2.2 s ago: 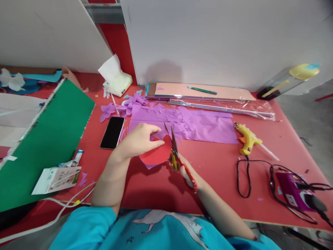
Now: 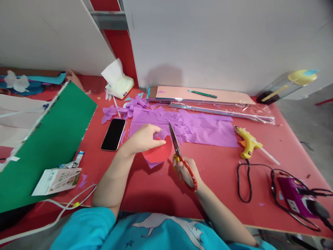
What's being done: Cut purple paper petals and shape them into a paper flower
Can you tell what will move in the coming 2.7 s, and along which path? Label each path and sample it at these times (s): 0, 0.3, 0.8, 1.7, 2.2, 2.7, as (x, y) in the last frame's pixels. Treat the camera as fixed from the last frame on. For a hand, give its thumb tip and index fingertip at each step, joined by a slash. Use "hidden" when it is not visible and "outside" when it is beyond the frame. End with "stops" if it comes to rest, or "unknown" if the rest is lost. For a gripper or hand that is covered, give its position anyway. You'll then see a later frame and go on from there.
scissors with red and yellow handles: (178, 155) (187, 152) (189, 153) (195, 151) (201, 148) (197, 149)
red petal template with folded purple paper: (158, 151) (159, 159) (165, 165) (172, 149) (176, 143) (172, 143)
left hand: (164, 141)/(153, 138) (168, 155)/(168, 150) (177, 162)/(179, 154) (172, 142)/(173, 136) (161, 126)/(170, 130) (178, 151)/(176, 145)
right hand: (178, 161)/(177, 169) (180, 157)/(178, 160) (175, 159)/(180, 161) (181, 153)/(187, 160) (188, 148)/(191, 156) (184, 150)/(189, 157)

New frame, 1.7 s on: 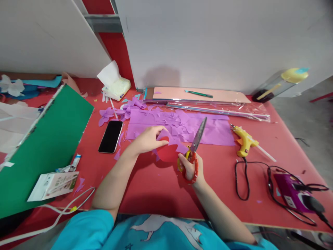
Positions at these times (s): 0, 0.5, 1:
scissors with red and yellow handles: (192, 151) (198, 147) (194, 149)
red petal template with folded purple paper: (169, 150) (173, 143) (169, 144)
left hand: (169, 143)/(170, 136) (157, 127)/(167, 131) (175, 151)/(174, 146)
right hand: (179, 154)/(185, 160) (185, 148)/(189, 156) (182, 150)/(186, 157)

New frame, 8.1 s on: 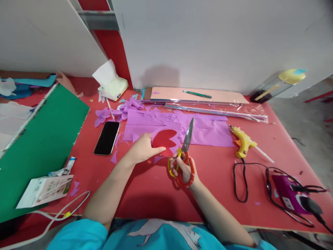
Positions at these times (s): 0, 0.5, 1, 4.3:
scissors with red and yellow handles: (185, 151) (190, 153) (192, 153) (176, 156)
red petal template with folded purple paper: (164, 141) (174, 143) (178, 145) (160, 125)
left hand: (165, 148)/(163, 145) (171, 147)/(169, 141) (170, 145)/(179, 147) (170, 141)/(161, 128)
right hand: (176, 157)/(174, 161) (176, 155)/(179, 163) (179, 153)/(181, 162) (182, 173)/(166, 163)

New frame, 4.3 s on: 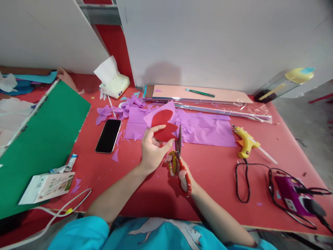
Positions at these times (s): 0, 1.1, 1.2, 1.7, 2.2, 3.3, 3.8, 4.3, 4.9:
left hand: (172, 140)/(163, 127) (170, 138)/(163, 125) (170, 139)/(164, 125) (170, 140)/(166, 125) (171, 140)/(166, 126) (167, 139)/(167, 125) (164, 138)/(166, 125) (166, 142)/(168, 127) (164, 140)/(167, 125)

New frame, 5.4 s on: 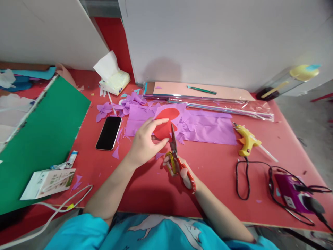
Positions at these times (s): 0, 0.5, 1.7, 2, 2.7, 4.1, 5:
scissors with red and yellow handles: (175, 153) (174, 153) (174, 152) (174, 152) (173, 153) (199, 147) (185, 148)
red petal template with folded purple paper: (166, 122) (165, 121) (166, 124) (166, 125) (164, 125) (173, 143) (165, 157)
left hand: (164, 137)/(168, 120) (164, 137)/(167, 120) (166, 141)/(169, 123) (166, 140)/(169, 122) (165, 140)/(167, 121) (175, 154)/(175, 139) (166, 158)/(164, 156)
right hand: (186, 170)/(166, 164) (186, 169)/(168, 166) (186, 169)/(163, 161) (188, 169)/(164, 164) (185, 167)/(166, 166) (179, 150)/(188, 150) (173, 159)/(178, 156)

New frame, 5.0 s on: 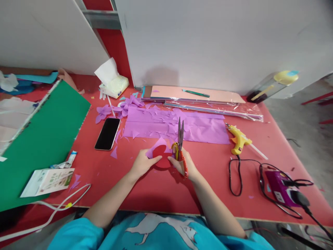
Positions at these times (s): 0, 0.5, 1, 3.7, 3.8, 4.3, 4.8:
scissors with red and yellow handles: (180, 147) (186, 143) (176, 150) hidden (174, 152) stops
red petal template with folded purple paper: (162, 156) (159, 145) hidden (161, 136) (161, 134) (166, 133) (167, 135)
left hand: (162, 156)/(161, 155) (158, 143)/(155, 142) unknown
right hand: (169, 157)/(174, 154) (174, 150)/(177, 150) (183, 162)/(167, 154) unknown

